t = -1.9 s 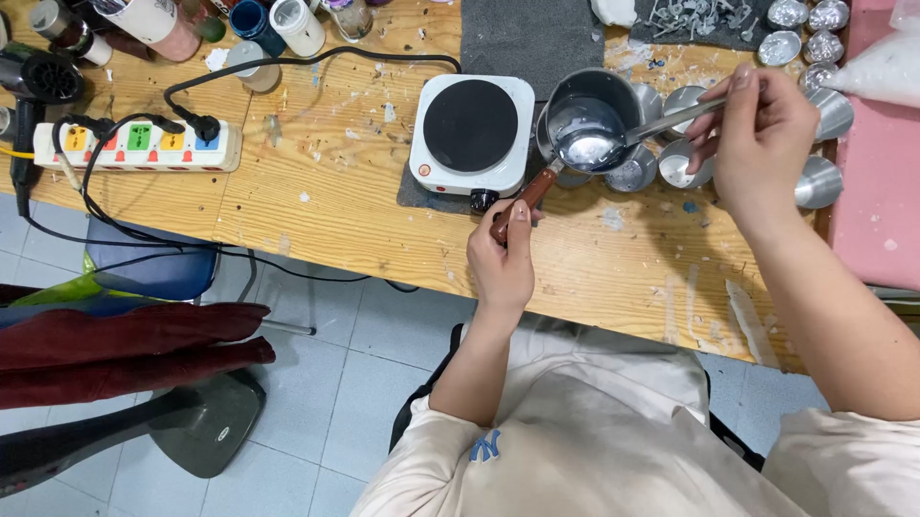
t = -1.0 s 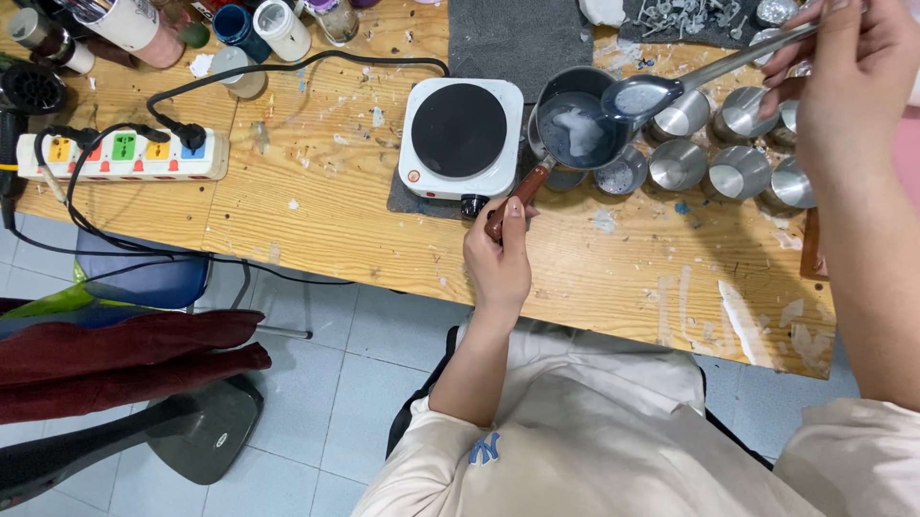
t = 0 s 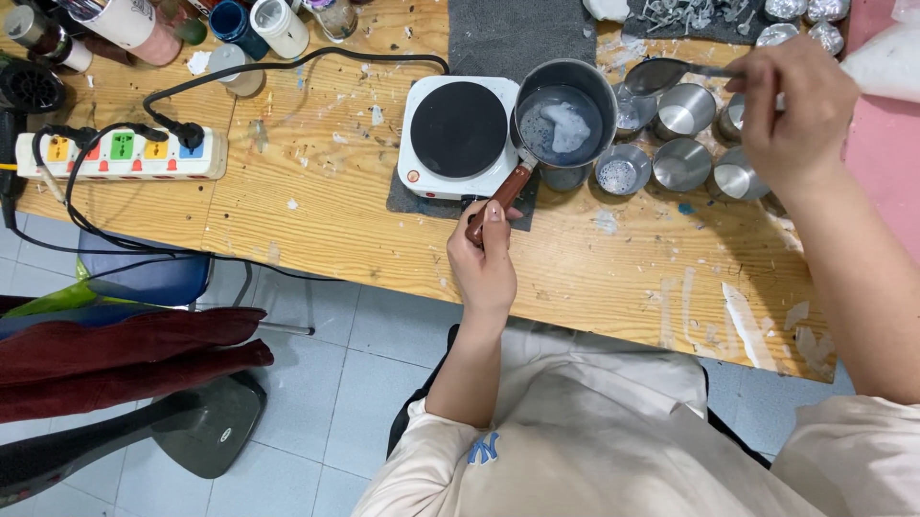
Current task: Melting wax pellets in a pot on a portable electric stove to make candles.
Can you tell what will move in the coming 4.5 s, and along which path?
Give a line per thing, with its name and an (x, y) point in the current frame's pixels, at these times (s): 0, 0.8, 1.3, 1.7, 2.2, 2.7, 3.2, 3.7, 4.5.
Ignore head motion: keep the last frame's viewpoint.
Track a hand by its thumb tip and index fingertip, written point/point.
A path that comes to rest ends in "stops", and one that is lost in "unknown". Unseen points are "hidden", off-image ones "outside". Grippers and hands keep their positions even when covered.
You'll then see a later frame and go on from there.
small saucepan with wooden handle: (563, 115) (578, 117) (582, 124) (581, 127) (566, 121) (565, 121) (565, 123) (583, 122) (583, 127)
long metal spoon: (712, 72) (661, 124) (663, 117) (685, 106) (735, 111) (721, 122) (758, 100) (651, 134) (708, 81)
left hand: (495, 206)/(515, 214) (507, 210)/(520, 208) (509, 216)/(524, 213) (512, 215)/(525, 211) (504, 211)/(520, 217) (502, 211)/(516, 212) (502, 211)/(519, 212) (515, 217)/(530, 214) (516, 215)/(532, 215)
right hand: (759, 49)/(746, 74) (726, 90)/(716, 107) (750, 67)/(722, 92) (784, 47)/(750, 80) (840, 46)/(804, 85) (808, 80)/(788, 109) (889, 67)/(844, 93) (705, 102)/(702, 122) (823, 18)/(786, 63)

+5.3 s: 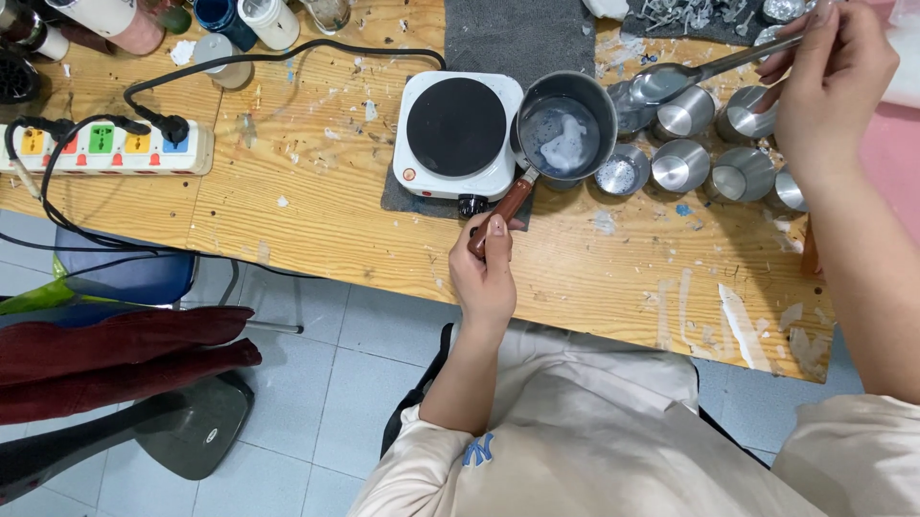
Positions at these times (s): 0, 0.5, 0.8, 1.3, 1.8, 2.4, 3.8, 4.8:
small saucepan with wooden handle: (563, 126) (540, 120) (498, 111) (450, 113) (453, 120) stops
long metal spoon: (726, 63) (685, 89) (713, 78) (730, 78) (541, 107) (473, 126) (495, 127) (469, 123)
left hand: (498, 218)/(517, 221) (470, 220)/(493, 224) (419, 208)/(448, 211) (380, 194)/(412, 191) (393, 195)/(422, 220) stops
right hand: (822, 23)/(796, 50) (704, 90)/(714, 102) (797, 80)/(771, 93) (830, 100)/(791, 96) (601, 101)/(593, 110) (483, 134)/(491, 130) (497, 118)/(512, 119) (478, 130)/(495, 129)

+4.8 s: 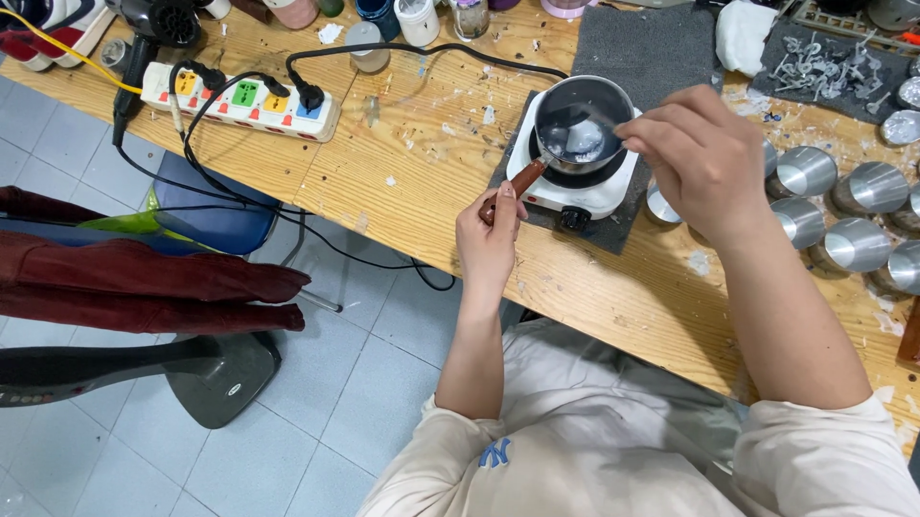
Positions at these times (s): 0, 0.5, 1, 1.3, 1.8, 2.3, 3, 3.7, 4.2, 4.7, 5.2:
long metal spoon: (609, 126) (623, 115) (615, 143) (611, 111) (620, 106) (615, 118) (607, 130) (632, 140) (618, 139) (604, 153) (604, 131)
right hand: (617, 134)/(634, 136) (631, 126)/(641, 129) (625, 141)/(634, 149) (624, 131)/(634, 130) (627, 121)/(643, 121) (631, 132)/(641, 131) (623, 138)/(626, 138) (642, 139)/(652, 144) (627, 144)/(636, 141) (608, 162)/(614, 154) (616, 154)/(619, 143)

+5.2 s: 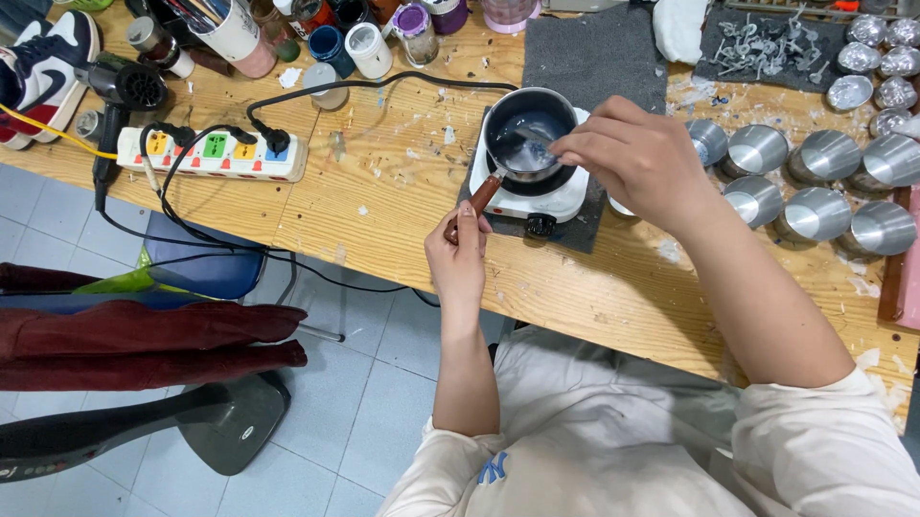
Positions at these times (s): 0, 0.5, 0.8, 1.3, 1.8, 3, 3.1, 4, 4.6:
long metal spoon: (543, 141) (559, 129) (590, 123) (588, 128) (575, 130) (571, 126) (565, 121) (567, 147) (574, 145)
right hand: (559, 161)/(559, 150) (584, 145)/(575, 135) (604, 127)/(612, 125) (600, 126)/(611, 129) (591, 126)/(600, 128) (579, 128)/(593, 131) (581, 129)/(592, 132) (578, 146)/(587, 146) (581, 145)/(593, 145)

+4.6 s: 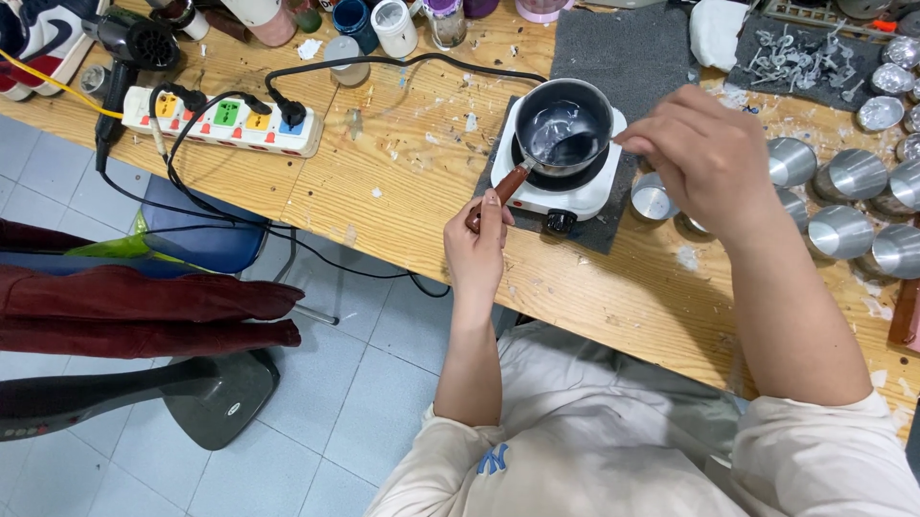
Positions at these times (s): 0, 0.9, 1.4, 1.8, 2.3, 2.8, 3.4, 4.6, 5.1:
long metal spoon: (611, 139) (600, 110) (598, 140) (588, 120) (599, 119) (594, 116) (595, 117) (609, 132) (620, 138)
left hand: (491, 193)/(509, 223) (492, 193)/(511, 222) (492, 193)/(512, 222) (493, 193)/(512, 222) (492, 192)/(511, 223) (494, 193)/(511, 224) (495, 193)/(512, 223) (500, 209)/(514, 224) (502, 211)/(516, 224)
right hand: (619, 140)/(631, 141) (615, 128)/(627, 130) (612, 143)/(625, 147) (601, 141)/(609, 134) (606, 138)/(624, 138) (598, 143)/(610, 137) (601, 141)/(616, 133) (625, 123)/(636, 139) (635, 119)/(644, 137)

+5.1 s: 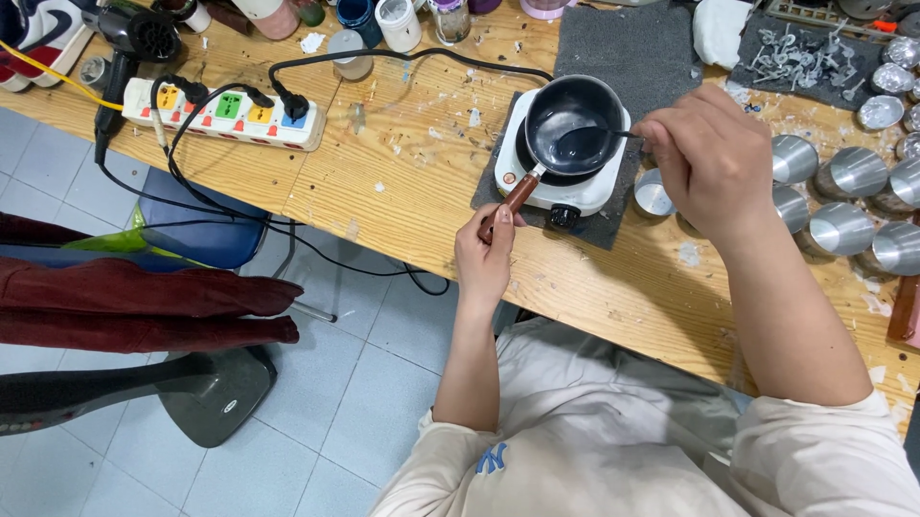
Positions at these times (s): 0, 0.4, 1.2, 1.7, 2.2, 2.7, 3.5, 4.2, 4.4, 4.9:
small saucepan with wooden handle: (574, 126) (576, 126) (588, 124) (683, 123) (761, 122) (742, 103) (746, 109) (768, 113) (764, 117) (764, 124)
long metal spoon: (627, 135) (640, 122) (657, 106) (779, 106) (883, 116) outside (919, 139) (868, 129) (873, 134) (835, 132)
left hand: (506, 207)/(519, 221) (510, 210)/(523, 219) (519, 206)/(540, 218) (591, 200)/(609, 217) (670, 190)/(675, 212) (664, 182)/(664, 196) (669, 186)/(670, 201) (667, 205)/(674, 210) (674, 214)/(672, 210) (682, 213)/(677, 209)
right hand: (642, 116)/(650, 134) (686, 82)/(672, 111) (742, 48)/(706, 85) (891, 44)/(843, 91) outside outside outside outside outside outside/(902, 121)

